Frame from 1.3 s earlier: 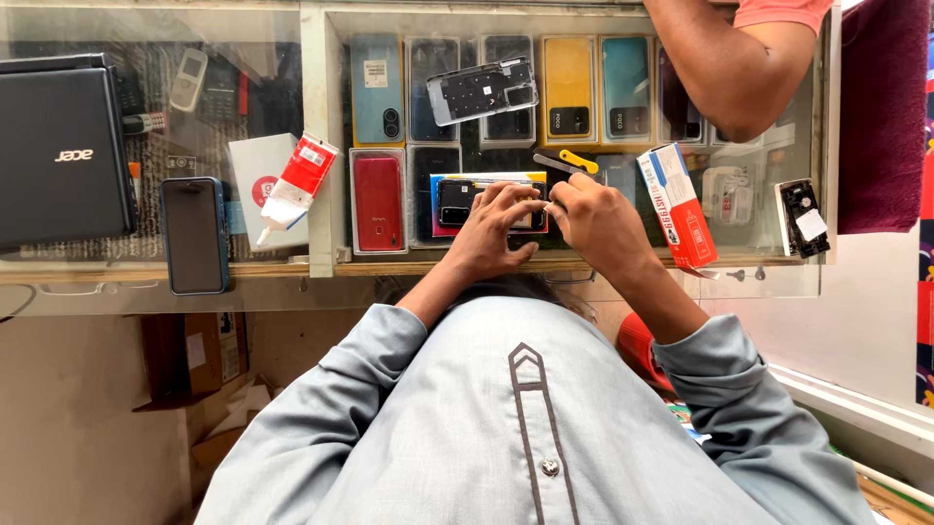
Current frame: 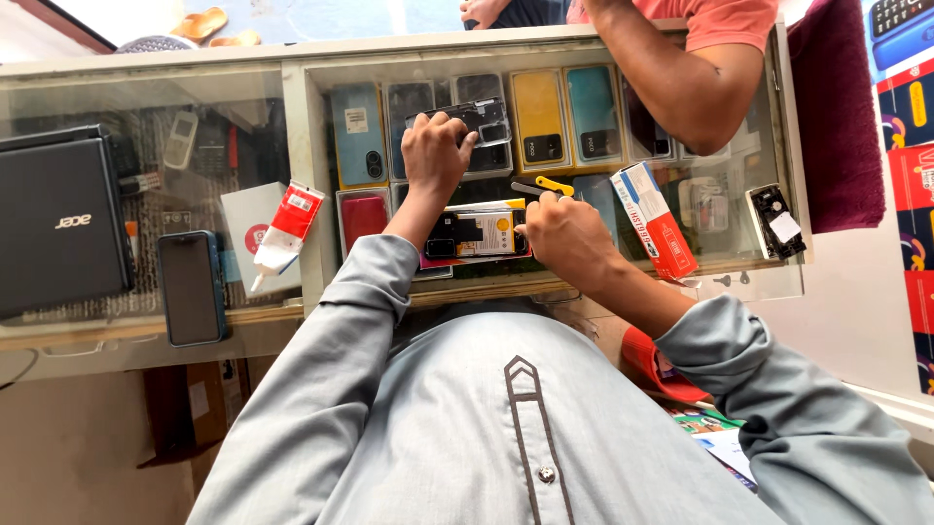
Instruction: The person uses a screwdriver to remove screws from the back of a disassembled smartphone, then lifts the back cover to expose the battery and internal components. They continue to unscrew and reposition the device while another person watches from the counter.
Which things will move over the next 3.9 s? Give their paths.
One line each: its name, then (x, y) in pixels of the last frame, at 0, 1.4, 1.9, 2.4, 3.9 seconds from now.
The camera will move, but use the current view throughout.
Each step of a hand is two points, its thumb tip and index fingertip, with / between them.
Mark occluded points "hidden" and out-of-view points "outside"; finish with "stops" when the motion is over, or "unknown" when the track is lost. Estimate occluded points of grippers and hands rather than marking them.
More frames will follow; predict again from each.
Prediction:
green-handled screwdriver: (521, 229) (516, 238) (521, 239) (530, 228) (548, 229)
left hand: (474, 136)/(462, 138) (478, 190)/(482, 182) (479, 217)/(485, 212) (474, 216)/(481, 207) (483, 208)/(488, 195)
right hand: (522, 231)/(550, 227) (513, 241)/(532, 235) (521, 238)/(536, 234) (527, 229)/(531, 219) (547, 227)/(552, 220)

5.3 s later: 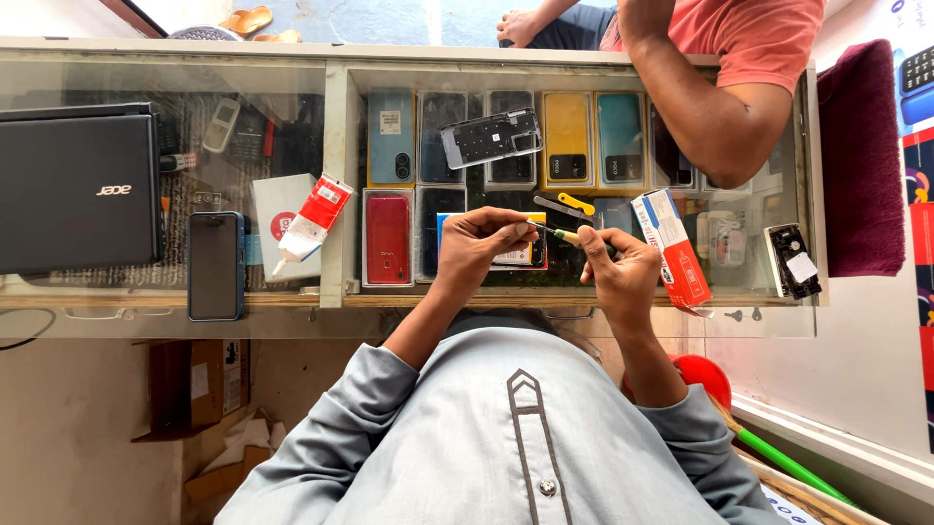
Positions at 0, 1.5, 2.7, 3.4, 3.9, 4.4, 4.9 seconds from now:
green-handled screwdriver: (572, 238) (584, 242) (568, 248) (557, 249) (558, 248) (563, 248) (567, 246)
left hand: (520, 225)/(526, 216) (527, 239)/(533, 233) (526, 295)/(554, 236) stops
right hand: (584, 230)/(577, 242) (578, 245)/(590, 232) (559, 248)/(575, 241) (551, 251)/(568, 246) (551, 250)/(562, 241) (565, 253)/(567, 242) (566, 252)/(567, 239)

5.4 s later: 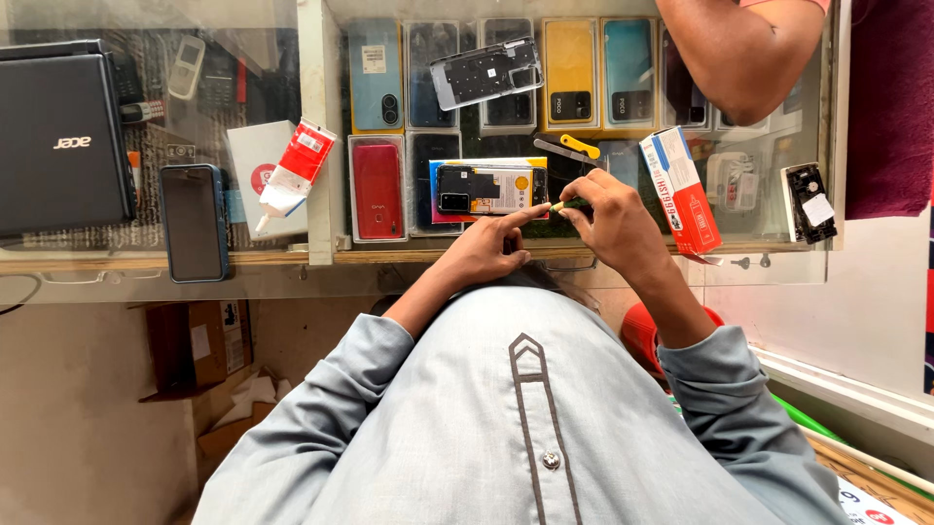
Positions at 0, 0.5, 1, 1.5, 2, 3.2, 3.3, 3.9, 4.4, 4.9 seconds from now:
green-handled screwdriver: (563, 204) (566, 204) (566, 204) (563, 205) (557, 208) (541, 216) stops
left hand: (526, 258)/(546, 200) (525, 258)/(547, 197) (524, 258)/(545, 200) (523, 257)/(547, 200) (525, 258)/(547, 200) (522, 235)/(531, 217) (521, 249)/(531, 233) (525, 247)/(530, 217) (513, 232)/(531, 221) (507, 229)/(531, 223)
right hand: (561, 213)/(565, 198) (564, 210)/(568, 196) (564, 211)/(567, 197) (562, 212)/(567, 199) (559, 213)/(566, 199) (546, 218)/(559, 210) (545, 216)/(559, 211) (541, 212)/(568, 209) (539, 211)/(549, 205) (548, 211)/(548, 207)

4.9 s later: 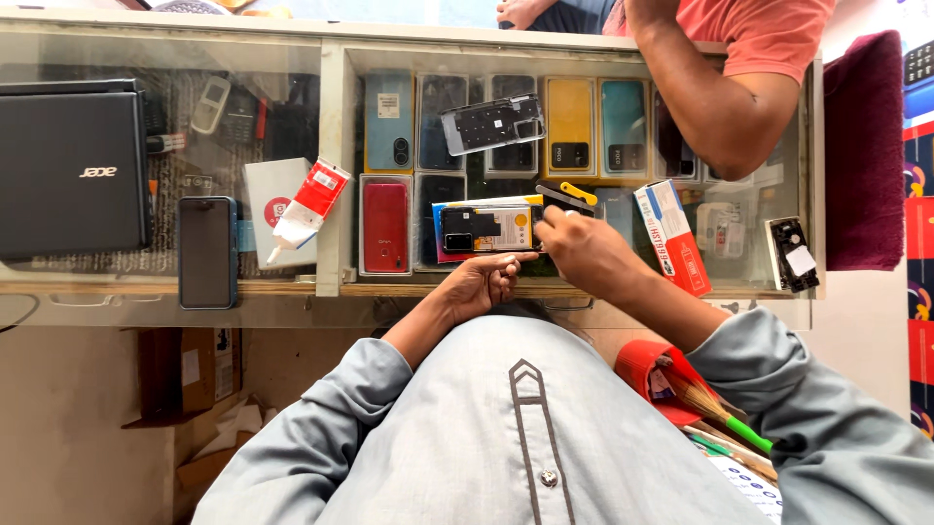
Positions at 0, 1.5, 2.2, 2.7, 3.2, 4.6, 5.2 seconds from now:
green-handled screwdriver: (543, 246) (563, 241) (564, 236) (563, 228) (597, 230) (567, 228) (562, 227)
left hand: (511, 258)/(533, 253) (497, 232)/(501, 230) (503, 216)/(509, 208) (506, 210)/(512, 203) (517, 212)/(531, 202) (536, 256)/(557, 220) (536, 257)/(551, 227)
right hand: (551, 242)/(551, 239) (557, 246)/(563, 233) (557, 240)/(564, 227) (563, 229)/(567, 219) (596, 233)/(599, 224) (562, 226)/(569, 221) (559, 227)/(563, 220)

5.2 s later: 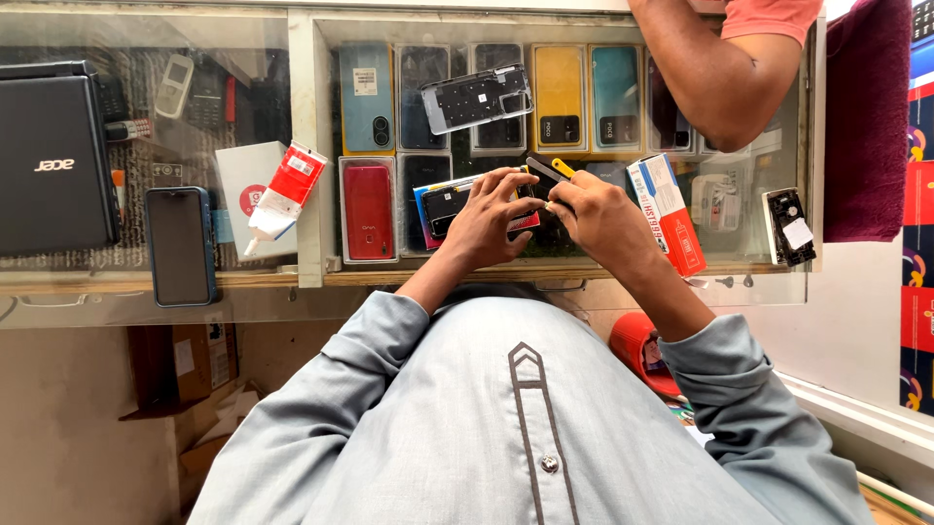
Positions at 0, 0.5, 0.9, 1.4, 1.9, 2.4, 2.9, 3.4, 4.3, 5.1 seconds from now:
green-handled screwdriver: (552, 206) (536, 208) (558, 202) (574, 206) (570, 209) (571, 211) (558, 208) (545, 208) (526, 212) (524, 214)
left hand: (526, 238)/(541, 206) (523, 234)/(534, 209) (526, 224)/(538, 191) (506, 195)/(523, 200) (509, 198)/(519, 203) (509, 197)/(526, 211) (524, 238)/(542, 198) (521, 245)/(538, 208) (507, 231)/(489, 171) (505, 233)/(487, 176)
right hand: (549, 206)/(553, 198) (553, 205)/(548, 205) (555, 207)/(560, 195) (573, 206)/(579, 199) (568, 209)/(572, 201) (566, 213)/(573, 204) (554, 209)/(565, 200) (541, 207)/(553, 198) (532, 209)/(536, 202) (523, 219)/(545, 204)

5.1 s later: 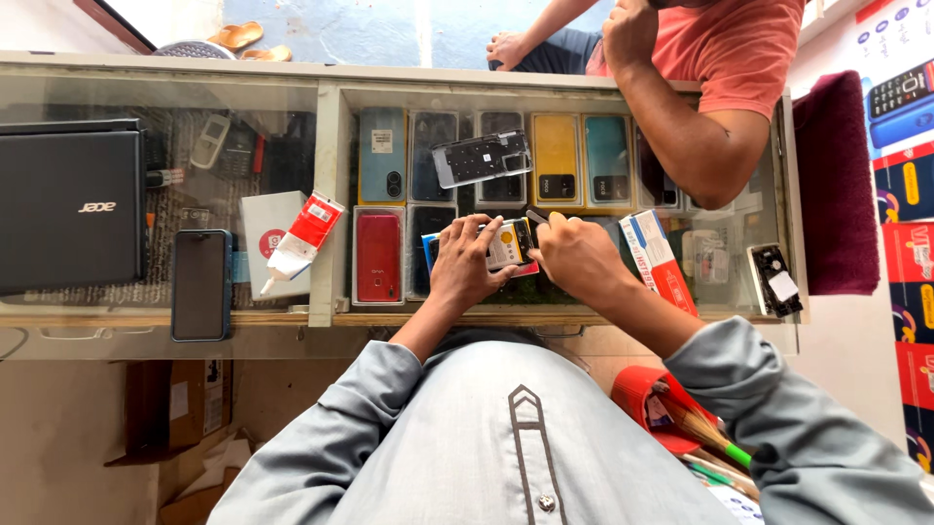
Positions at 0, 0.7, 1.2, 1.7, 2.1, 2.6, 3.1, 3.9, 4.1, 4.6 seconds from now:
green-handled screwdriver: (533, 254) (534, 259) (544, 250) (589, 282) (609, 280) (564, 278) (540, 292) (527, 299) (528, 299) (532, 285)
flat multicoloured box: (480, 254) (480, 253) (482, 251) (495, 241) stops
left hand: (514, 271)/(498, 218) (513, 272)/(498, 219) (509, 245)/(497, 212) (499, 160)/(495, 160) (505, 145)/(500, 148) (478, 255)/(479, 251) (483, 287)/(481, 279) (474, 300)/(472, 294) stops
right hand: (531, 258)/(553, 245) (534, 264)/(541, 240) (541, 252)/(557, 244) (585, 283)/(594, 271) (607, 281)/(616, 270) (563, 278)/(567, 270) (540, 292)/(542, 285) (529, 298)/(530, 294) (525, 301)/(525, 292) (530, 291)/(540, 260)

